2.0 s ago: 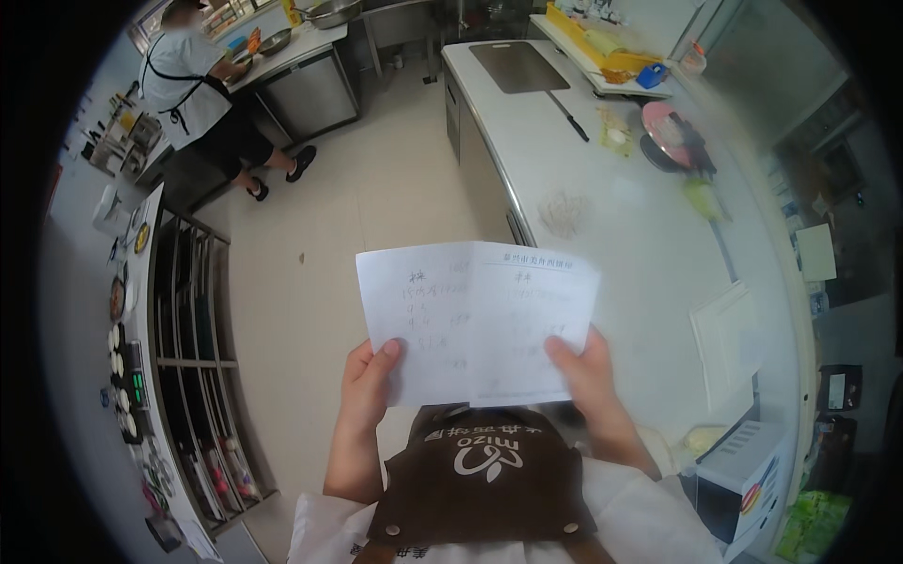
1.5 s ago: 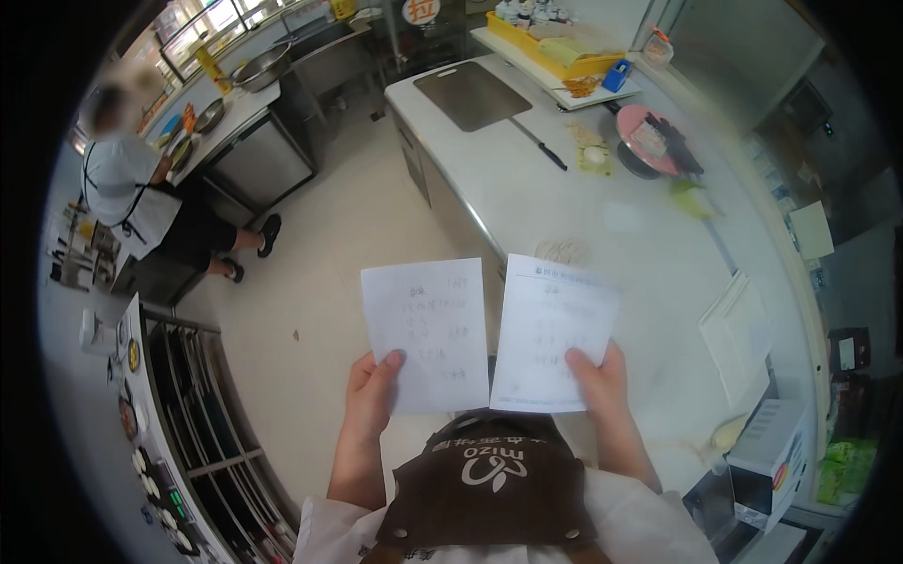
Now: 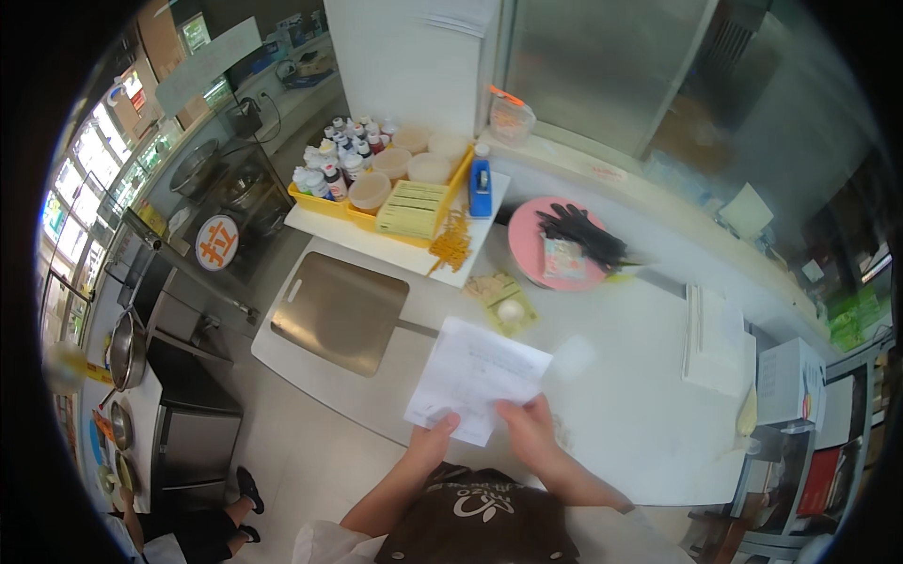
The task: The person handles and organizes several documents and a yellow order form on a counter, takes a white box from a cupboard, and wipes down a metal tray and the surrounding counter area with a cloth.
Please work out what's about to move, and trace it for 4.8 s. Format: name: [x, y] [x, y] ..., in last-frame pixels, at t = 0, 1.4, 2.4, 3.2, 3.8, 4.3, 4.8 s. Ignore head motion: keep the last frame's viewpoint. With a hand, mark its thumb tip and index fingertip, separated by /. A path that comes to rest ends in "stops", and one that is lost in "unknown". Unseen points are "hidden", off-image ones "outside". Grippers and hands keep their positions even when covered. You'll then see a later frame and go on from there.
white note sheet with printed header: [483, 378] hidden [433, 389] [429, 441] [473, 409] [525, 418] [416, 435]
stack of white papers: [459, 14] [468, 3] [429, 249] [606, 396] [599, 437] [578, 442] [501, 459]
blue binder clip: hidden outside [472, 234] [622, 352] [603, 386] [599, 383] [593, 408]
left hand: [453, 414]/[447, 388] [418, 427]/[423, 418] [404, 403]/[404, 396] [428, 454]/[440, 419] [468, 433]/[483, 410] [485, 446]/[478, 423] [421, 492]/[436, 444]
right hand: [496, 402]/[495, 377] outside [488, 223]/[488, 224] [630, 330]/[626, 333] [608, 365]/[603, 365] [606, 374]/[602, 378] [594, 402]/[595, 402]

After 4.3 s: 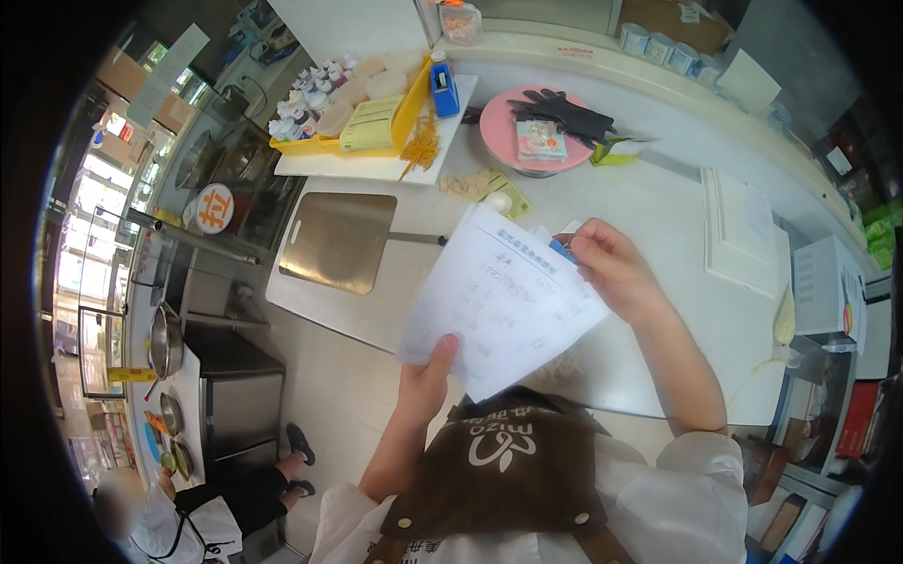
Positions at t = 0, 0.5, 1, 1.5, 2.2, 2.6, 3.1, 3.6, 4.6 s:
white note sheet with printed header: [497, 303] [367, 324] [440, 287] [450, 303] [468, 298] hidden hidden hidden hidden
stack of white papers: [543, 321] [462, 347] [490, 295] [479, 312] [469, 302] [508, 339] [467, 284] [439, 284] [486, 295]
blue binder clip: [563, 248] [608, 304] [615, 309] stops
left hand: [449, 335]/[448, 313] [373, 386]/[394, 334] [414, 323]/[417, 301] [435, 341]/[431, 320] [442, 345]/[447, 330] [479, 375]/[485, 348] [436, 366]/[436, 343] [416, 333]/[408, 310] [444, 346]/[439, 323]
right hand: [577, 240]/[575, 247] [609, 298]/[611, 299] [588, 290]/[561, 281] [536, 288]/[535, 268] [540, 291]/[532, 274] [546, 294]/[532, 274] [640, 237]/[636, 222] [596, 273]/[586, 249] [533, 295]/[531, 269]

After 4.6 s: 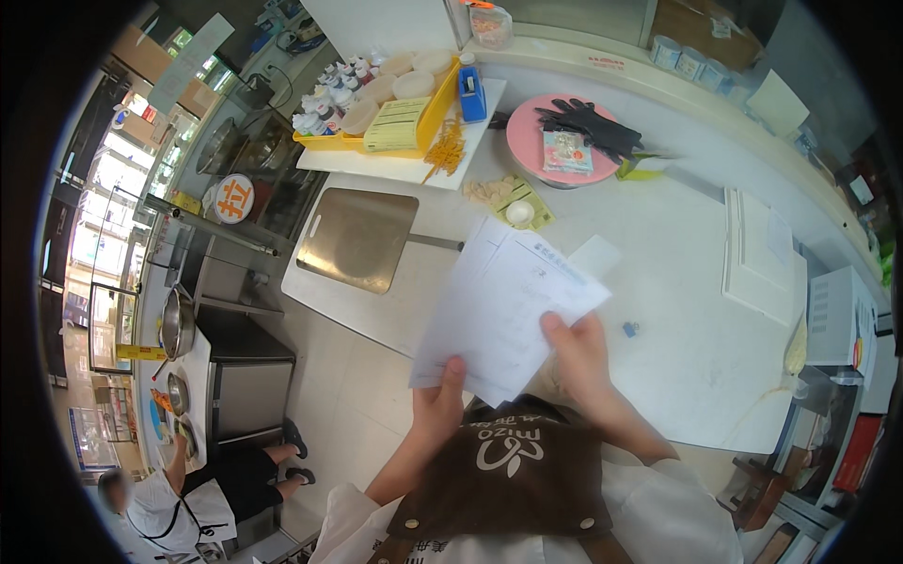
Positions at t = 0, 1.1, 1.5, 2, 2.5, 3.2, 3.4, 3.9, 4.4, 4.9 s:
white handwritten paper sheet: hidden [506, 356] [496, 335] [461, 330] hidden hidden hidden hidden hidden hidden
stack of white papers: [502, 310] [530, 344] [531, 338] [507, 346] [447, 313] [428, 315] [420, 318] [447, 323] [441, 315] [517, 313]
left hand: [456, 358]/[453, 334] [473, 361]/[486, 369] [431, 345]/[447, 357] [456, 355]/[465, 366] [361, 385]/[416, 365] [345, 394]/[400, 357] [339, 394]/[397, 355] [342, 397]/[400, 367] [345, 395]/[399, 352] [447, 398]/[440, 335]
right hand: [549, 313]/[549, 286] [564, 315]/[548, 305] [606, 297]/[582, 286] [548, 321]/[536, 296] [624, 292]/[608, 284] [566, 323]/[548, 300] [560, 329]/[541, 308] [556, 333]/[528, 319] [567, 330]/[537, 309] [534, 338]/[525, 284]

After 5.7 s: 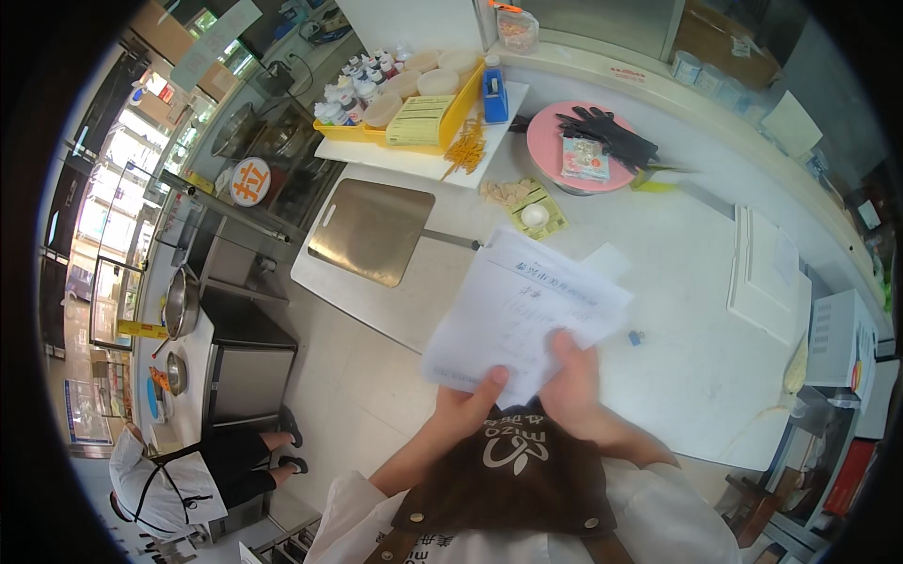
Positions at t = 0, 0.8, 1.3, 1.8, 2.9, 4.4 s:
stack of white papers: [522, 319] [504, 343] [511, 354] [509, 368] [490, 358] [500, 392]
left hand: [502, 371]/[497, 338] [457, 381]/[462, 346] [483, 391]/[489, 363] [480, 397]/[491, 365] [450, 376]/[461, 368] [435, 361]/[451, 363]
right hand: [557, 334]/[546, 296] [588, 326]/[585, 282] [565, 333]/[559, 319] [556, 340]/[548, 325] [549, 342]/[538, 325] [548, 379]/[523, 332]

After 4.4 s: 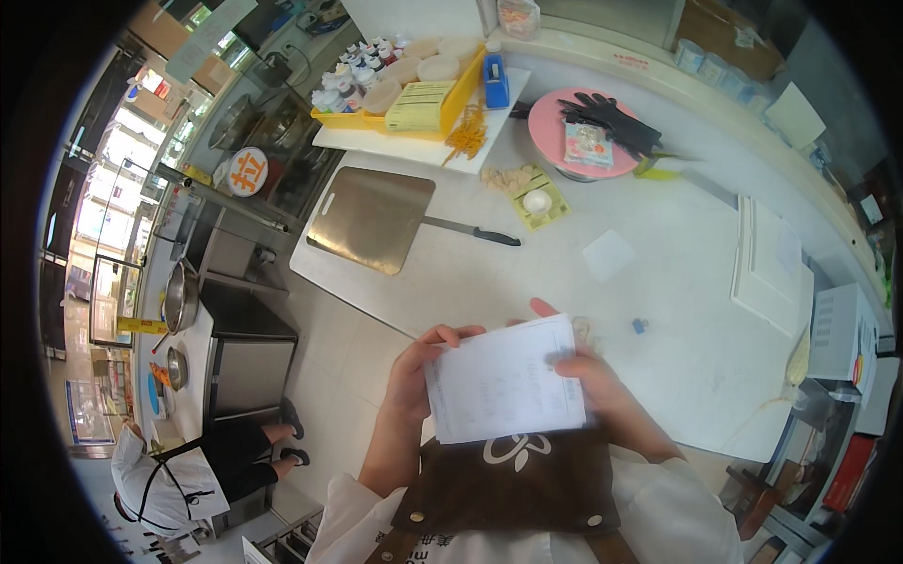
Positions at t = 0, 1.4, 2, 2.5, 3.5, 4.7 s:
stack of white papers: [505, 381] [492, 355] [476, 378] [459, 372] [472, 363] [491, 368]
blue binder clip: [639, 326] [639, 326] [639, 326] [639, 326] [629, 329] [482, 339]
left hand: [438, 349]/[454, 350] [449, 344]/[428, 310] [458, 365]/[467, 353] [442, 358]/[447, 348] [456, 348]/[459, 340] [484, 365]/[490, 352]
right hand: [554, 367]/[528, 318] [537, 350]/[542, 348] [574, 339]/[574, 327] [655, 344]/[661, 344] [638, 327]/[639, 325] [507, 354]/[500, 325]

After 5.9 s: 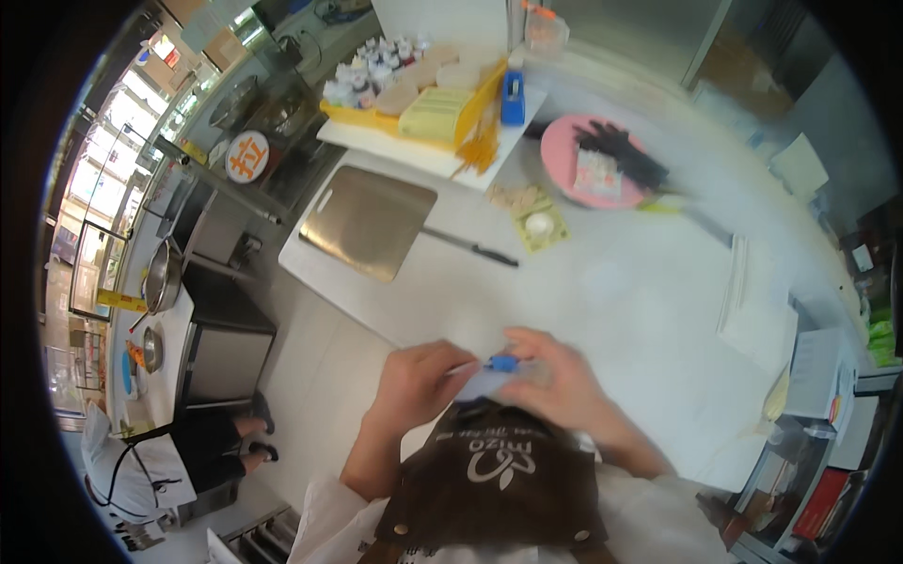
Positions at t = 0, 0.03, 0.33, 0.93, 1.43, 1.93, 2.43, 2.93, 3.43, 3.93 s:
stack of white papers: [487, 381] [487, 380] [487, 352] [514, 3] outside outside outside outside hidden hidden
blue binder clip: [502, 364] [499, 361] [487, 312] outside outside outside outside hidden hidden hidden
yellow order form: [436, 113] [436, 113] [436, 113] [436, 113] [436, 113] [436, 113] [432, 111] [485, 227] [547, 336] [670, 420]
left hand: [469, 369]/[465, 361] [469, 368]/[464, 361] [460, 332]/[464, 320] [449, 301]/[452, 283] [447, 308]/[448, 287] [448, 316]/[453, 295] [444, 308]/[450, 286] [442, 304]/[448, 283] [514, 356]/[528, 356] [616, 446]/[611, 449]
right hand: [505, 385]/[511, 344] [503, 386]/[509, 342] [510, 326]/[509, 318] outside outside outside [473, 129]/[482, 135] [538, 252]/[543, 248] [577, 368]/[587, 352] [659, 446]/[678, 410]

